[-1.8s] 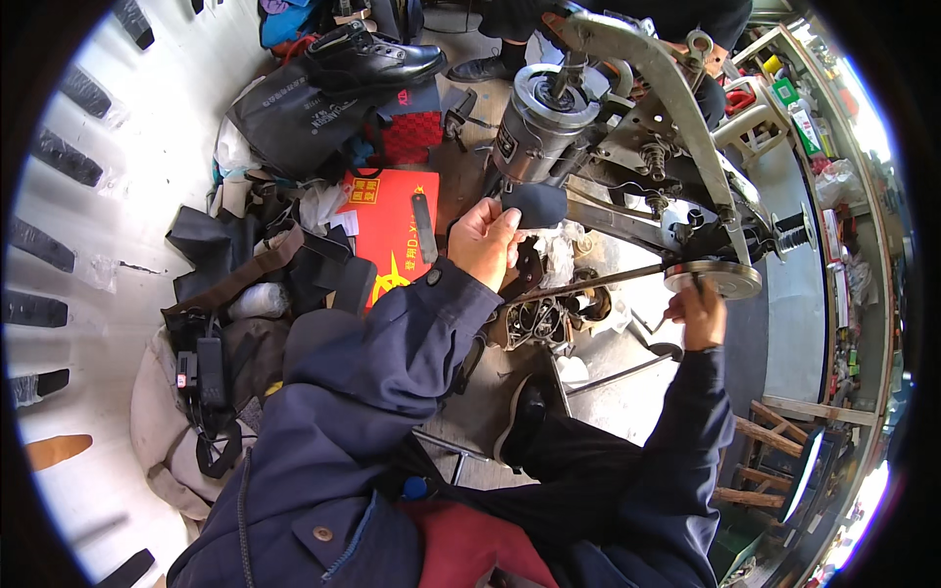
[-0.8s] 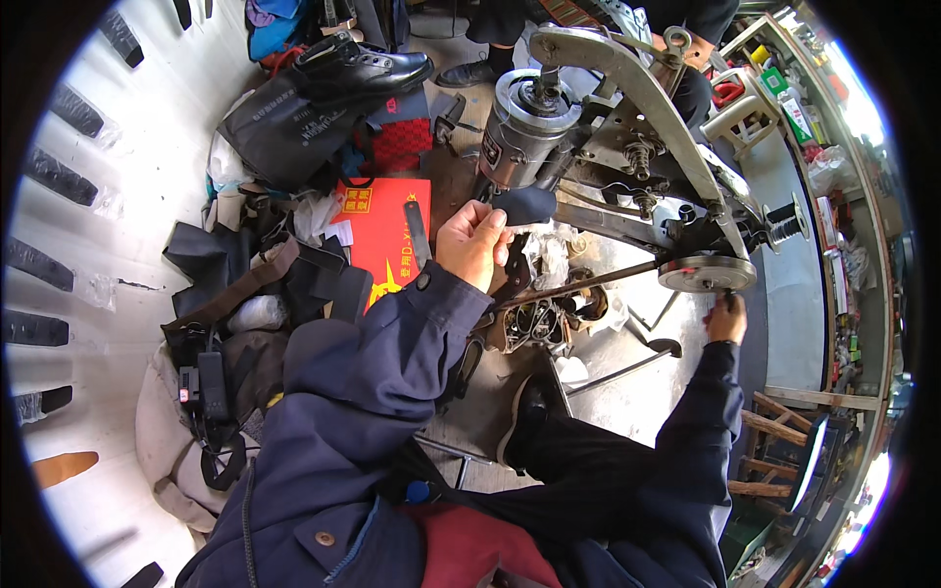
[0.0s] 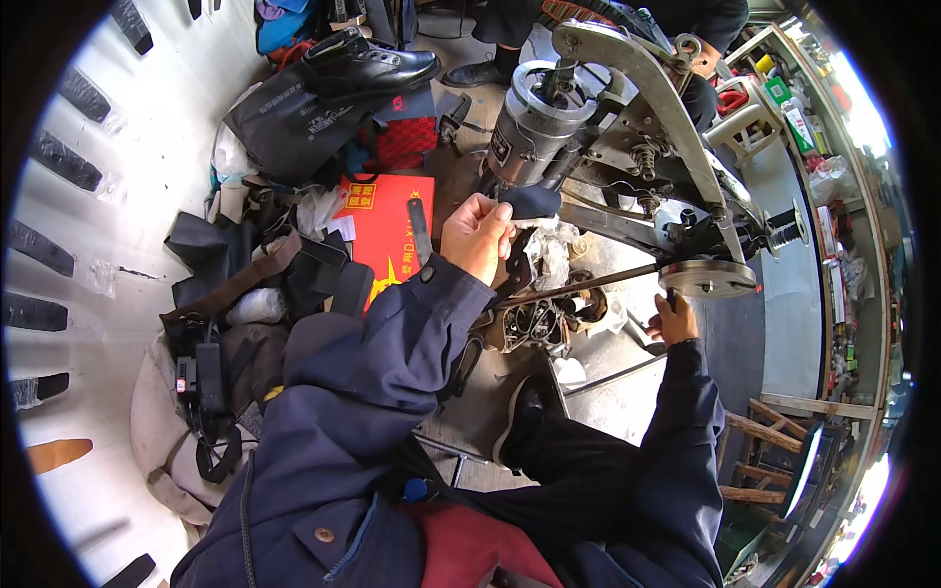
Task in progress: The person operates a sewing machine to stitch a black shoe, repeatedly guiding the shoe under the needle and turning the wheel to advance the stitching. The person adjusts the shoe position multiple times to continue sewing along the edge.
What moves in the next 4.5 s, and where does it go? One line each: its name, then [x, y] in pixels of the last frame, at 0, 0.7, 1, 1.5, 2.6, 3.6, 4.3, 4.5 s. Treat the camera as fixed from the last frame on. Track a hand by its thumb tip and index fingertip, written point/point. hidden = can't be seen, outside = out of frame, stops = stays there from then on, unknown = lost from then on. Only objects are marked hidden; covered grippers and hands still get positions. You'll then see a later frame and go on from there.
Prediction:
black leather shoe: [519, 220] [515, 216] [517, 217] [515, 229] [511, 239] [507, 258] [489, 245] [481, 238]
left hand: [508, 205]/[500, 217] [504, 205]/[500, 213] [505, 203]/[496, 211] [504, 201]/[496, 210] [501, 196]/[496, 203] [505, 196]/[495, 198] [479, 153]/[512, 125] [475, 177]/[509, 152]
right hand: [663, 296]/[663, 301] [658, 293]/[658, 300] [735, 291]/[731, 299] [725, 287]/[718, 292] [659, 298]/[659, 305] [661, 298]/[664, 304] [646, 314]/[658, 336] [618, 304]/[624, 307]

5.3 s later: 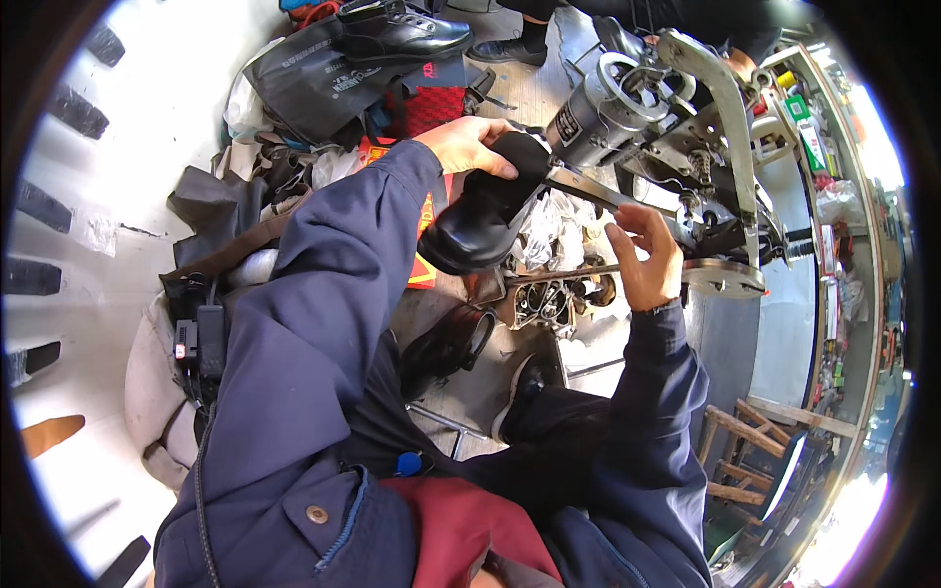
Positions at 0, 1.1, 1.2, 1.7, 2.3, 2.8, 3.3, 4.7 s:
black leather shoe: [485, 209] [505, 223] [504, 224] [511, 240] [511, 242] [511, 244] [527, 254] [508, 246]
left hand: [511, 175]/[527, 144] [521, 183]/[518, 157] [521, 183]/[519, 158] [522, 178]/[526, 158] [524, 169]/[528, 161] stops
right hand: [615, 226]/[624, 209] [575, 195]/[602, 163] [576, 195]/[602, 164] [584, 182]/[598, 167] [553, 196]/[562, 183] [624, 241]/[619, 245] [680, 289]/[694, 292] [740, 288]/[736, 290]

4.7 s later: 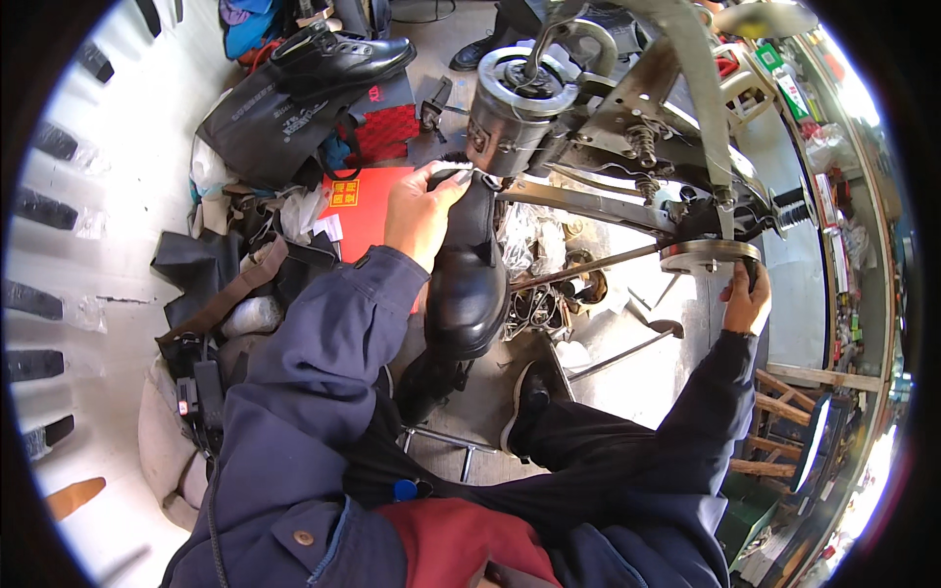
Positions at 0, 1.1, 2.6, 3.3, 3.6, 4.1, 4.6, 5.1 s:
right hand: [735, 263]/[732, 266] [493, 241]/[548, 168] [715, 264]/[714, 264] [727, 263]/[723, 264] [687, 274]/[687, 276] [727, 272]/[727, 275] [732, 263]/[727, 268] [679, 265]/[676, 266]

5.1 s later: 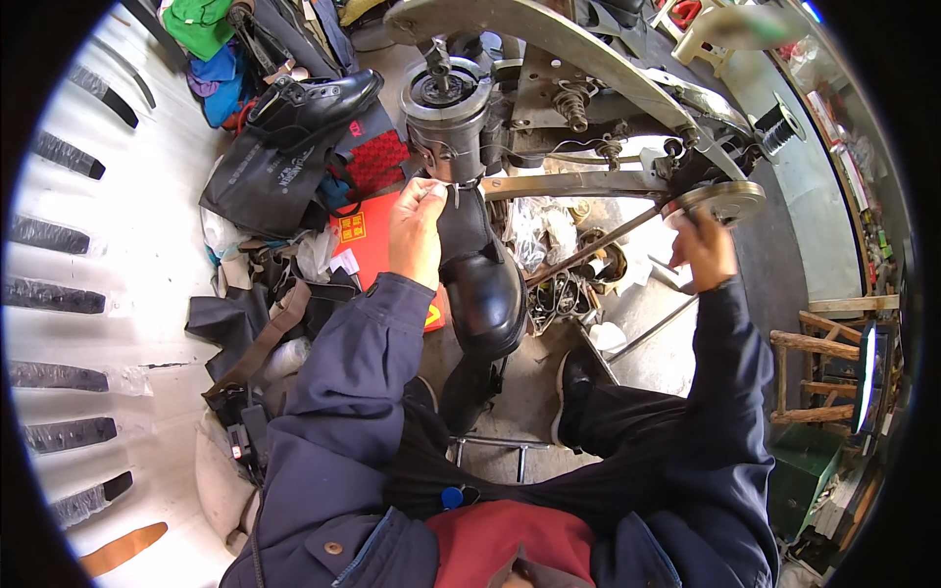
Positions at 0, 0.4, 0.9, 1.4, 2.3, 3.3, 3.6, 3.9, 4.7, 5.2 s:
left hand: [440, 189]/[443, 194] [443, 185]/[445, 194] [444, 187]/[438, 195] [445, 185]/[446, 188] [444, 184]/[442, 191] [455, 210]/[457, 218] [463, 211]/[467, 210] [460, 207]/[465, 209] [460, 206]/[468, 200] [457, 204]/[463, 197]
right hand: [686, 222]/[684, 224] [699, 231]/[701, 232] [734, 219]/[735, 221] [649, 251]/[661, 276] [465, 221]/[474, 219] [478, 218]/[478, 213] [481, 216]/[478, 212] [483, 215]/[478, 212] [487, 214]/[489, 217] [480, 217]/[522, 203]

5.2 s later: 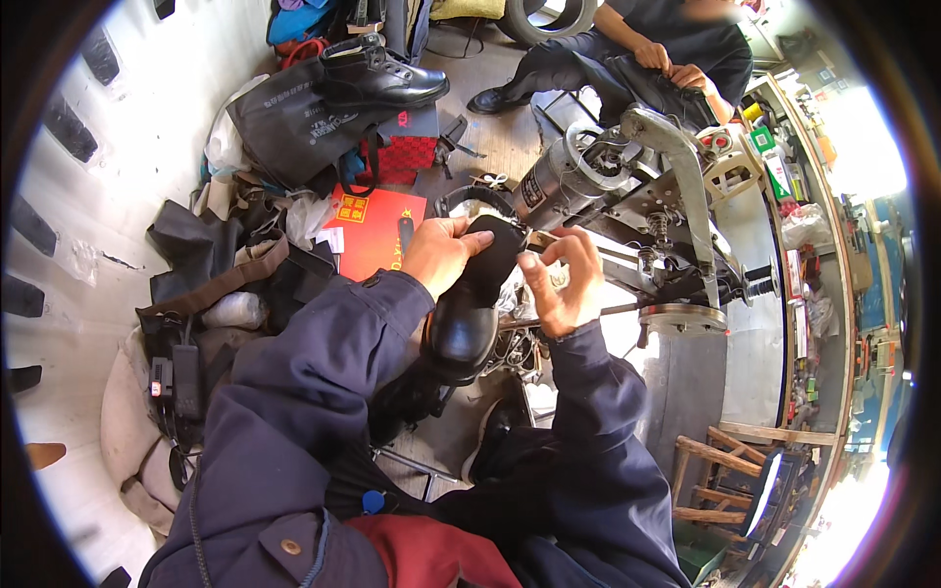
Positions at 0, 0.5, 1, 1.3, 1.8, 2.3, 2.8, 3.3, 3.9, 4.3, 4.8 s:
right hand: [521, 259]/[553, 262] [524, 246]/[544, 264] [651, 318]/[646, 329] [629, 330]/[631, 336] [708, 329]/[706, 333] [656, 324]/[654, 328] [637, 329]/[635, 332] [651, 332]/[649, 335] [671, 334]/[669, 337] [705, 325]/[700, 329] [664, 323]/[659, 326]

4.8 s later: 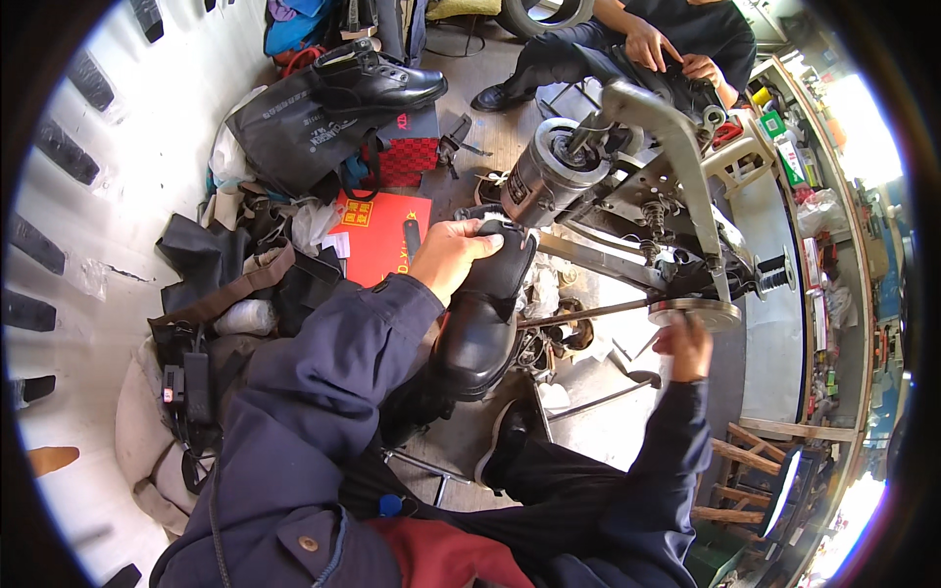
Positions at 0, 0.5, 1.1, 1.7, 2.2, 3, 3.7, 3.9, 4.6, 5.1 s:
right hand: [676, 318]/[672, 323] [652, 326]/[651, 329] [656, 326]/[654, 328] [682, 328]/[680, 331] [723, 323]/[718, 330] [678, 326]/[675, 330] [650, 324]/[647, 328] [708, 320]/[702, 322] [724, 321]/[718, 327] [646, 325]/[643, 329]

